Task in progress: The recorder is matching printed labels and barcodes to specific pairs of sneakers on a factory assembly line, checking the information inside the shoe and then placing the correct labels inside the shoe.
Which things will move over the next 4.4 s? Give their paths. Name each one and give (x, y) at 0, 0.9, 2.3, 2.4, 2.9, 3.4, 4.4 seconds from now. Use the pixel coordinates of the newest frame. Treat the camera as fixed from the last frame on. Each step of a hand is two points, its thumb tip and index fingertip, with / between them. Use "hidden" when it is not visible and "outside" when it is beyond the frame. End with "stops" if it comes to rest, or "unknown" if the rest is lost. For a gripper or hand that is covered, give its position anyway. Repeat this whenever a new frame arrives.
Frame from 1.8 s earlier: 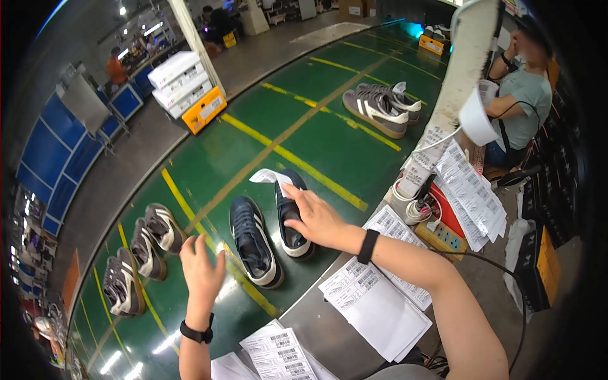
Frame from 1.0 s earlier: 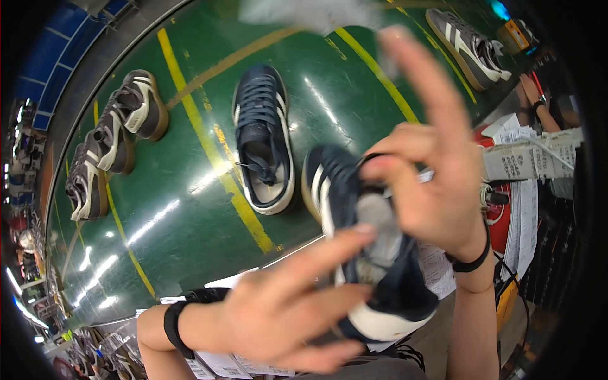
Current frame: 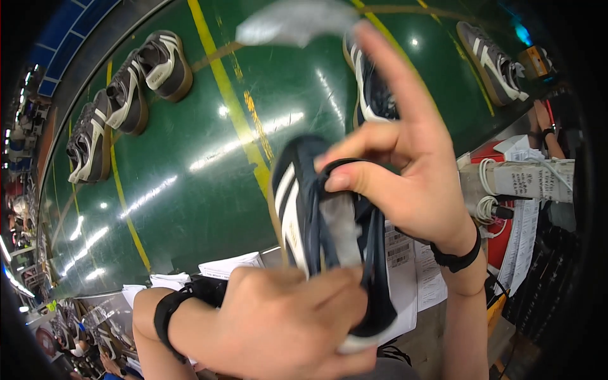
navy sneaker with white stripes: (328, 237) (359, 106) stops
white barcode label: (296, 23) (411, 62) (449, 70) (464, 73) (453, 69) (451, 65) (480, 70)
grey sneaker with white stripes: (166, 65) (166, 65) (166, 65) (166, 65) (166, 65) (166, 65) (218, 27)
grey sneaker with white stripes: (126, 95) (126, 95) (126, 95) (126, 95) (126, 95) (126, 95) (172, 49)
right hand: (333, 174)/(352, 56) (389, 62)/(406, 55) (396, 339)/(402, 322) (397, 334)/(403, 317) (401, 327)/(410, 312) (391, 327)/(398, 309) (335, 351)/(342, 336)

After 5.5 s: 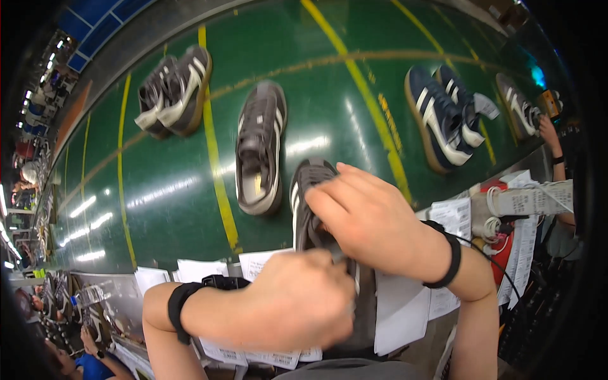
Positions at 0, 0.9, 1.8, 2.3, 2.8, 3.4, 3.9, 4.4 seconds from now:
grey sneaker with white stripes: (328, 237) (337, 96) (396, 120) (409, 98) stops
grey sneaker with white stripes: (259, 147) (266, 147) (330, 145) (337, 123) stops
stack of mostly peeled label sheets: hidden (206, 313) (206, 313) (229, 305) (202, 314) (197, 336) stops
rubber-banded bundle of label sheets: hidden hidden hidden (262, 332) (237, 306) (258, 346) (272, 354) (256, 354)
left hand: (346, 317)/(323, 299) (275, 218)/(262, 199) (216, 280)/(203, 251) (227, 328)/(196, 308) (218, 332)/(189, 300) outside/(260, 357) outside/(279, 374) outside/(271, 379)
right hand: (326, 218)/(318, 203) (295, 149)/(295, 127) (323, 141)/(321, 117) (329, 335)/(305, 325) (239, 305)/(247, 288) (297, 379)/(292, 361) (299, 374)/outside (291, 374)/outside

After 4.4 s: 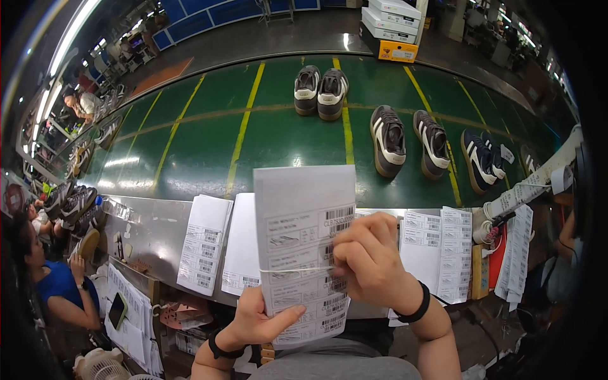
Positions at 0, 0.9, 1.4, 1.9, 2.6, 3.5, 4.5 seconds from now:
grey sneaker with white stripes: (332, 94) (332, 94) (332, 94) (360, 81) (369, 128) (358, 141) (384, 185)
grey sneaker with white stripes: (307, 90) (307, 90) (307, 90) (335, 73) (341, 116) stops
rubber-banded bundle of label sheets: (304, 255) (319, 255) (264, 233) stops
left hand: (303, 311)/(304, 290) (283, 268)/(280, 247) (270, 182)/(261, 156) (355, 121)/(343, 106) (359, 161)/(365, 134) (368, 188)/(357, 167) (375, 197)/(367, 165)
right hand: (340, 258)/(336, 257) (387, 218)/(388, 223) (471, 135)/(476, 138) (470, 148)/(488, 141) (367, 141)/(369, 134) (363, 142)/(363, 127) (401, 139)/(396, 130)

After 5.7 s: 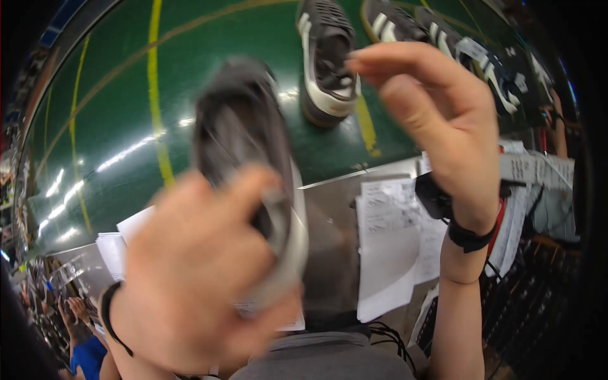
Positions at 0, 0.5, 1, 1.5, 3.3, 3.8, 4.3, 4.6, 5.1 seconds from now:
grey sneaker with white stripes: (249, 180) (291, 71) (291, 71) (291, 71) (387, 158) (417, 178) (379, 49) stops
white barcode label: hidden (406, 188) (407, 191) hidden (432, 54) stops
half-peeled barcode label sheets: (388, 247) (394, 247) (391, 249) (408, 262) (406, 244) stops
left hand: (288, 283)/(257, 248) (389, 205)/(391, 170) (406, 191)/(397, 182) (402, 151)/(404, 146) (379, 226)/(356, 189) (382, 307)/(355, 273) (361, 131)/(357, 102) (371, 119)/(363, 89) (373, 121)/(364, 100)
right hand: (370, 86)/(353, 69) (424, 217)/(425, 211) (430, 219)/(437, 211) (443, 292)/(455, 286) (392, 122)/(399, 96) (385, 129)/(380, 135) (451, 224)/(458, 186) unknown

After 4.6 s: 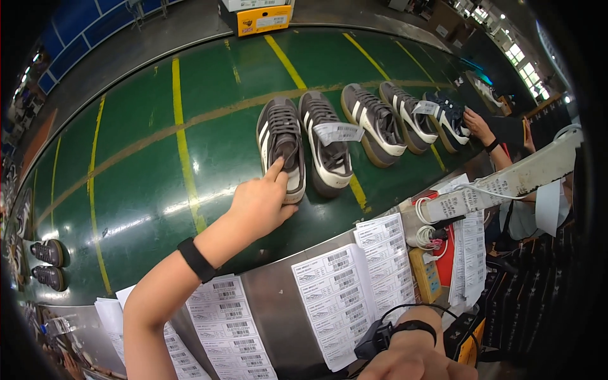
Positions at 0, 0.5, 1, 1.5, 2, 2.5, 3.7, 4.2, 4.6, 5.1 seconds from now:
grey sneaker with white stripes: (281, 149) (285, 149) (285, 149) (296, 152) stops
white barcode label: (338, 133) (342, 134) (341, 129) (354, 132) stops
half-peeled barcode label sheets: (366, 280) (366, 280) (366, 280) (383, 298) (379, 297) (319, 324) (296, 325) stops
grey sneaker with white stripes: (47, 252) (47, 252) (47, 252) (47, 252) (47, 252) (47, 252) (47, 252) (54, 253) (56, 257) (100, 186)
grey sneaker with white stripes: (48, 276) (48, 276) (48, 276) (48, 276) (48, 276) (48, 276) (48, 276) (58, 280) (59, 283) (114, 227)
left hand: (290, 212)/(278, 188) (296, 212)/(286, 195) (299, 211)/(292, 189) (304, 305)/(311, 262) (302, 309)/(309, 263) outside/(256, 358) (86, 266)/(67, 249) (51, 255)/(38, 252) (49, 253)/(48, 263) (91, 191)/(110, 196)
right hand: outside (360, 141)/(372, 122) (339, 132)/(355, 128) (395, 304)/(412, 287) (391, 322)/(402, 317) (315, 362)/(318, 347) unknown

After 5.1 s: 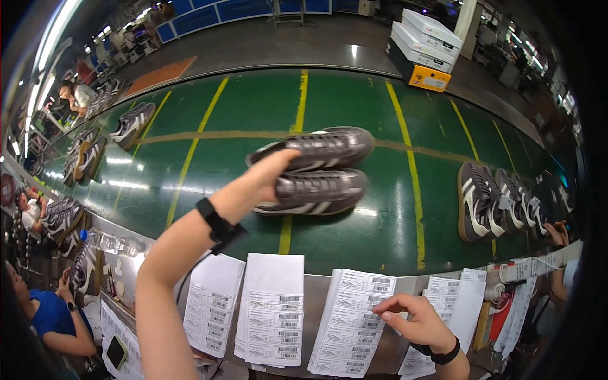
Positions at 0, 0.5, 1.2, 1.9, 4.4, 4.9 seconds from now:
grey sneaker with white stripes: (313, 149) (383, 164) (431, 285) stops
grey sneaker with white stripes: (308, 192) (352, 200) (340, 207) (401, 352) stops
left hand: (300, 147)/(306, 162) (318, 177)/(330, 166) (289, 227)/(297, 212) unknown
right hand: (384, 316)/(380, 308) (391, 319)/(392, 311) (393, 293)/(396, 282) (402, 366)/(401, 351) (259, 367)/(264, 358) (267, 357)/(273, 348)

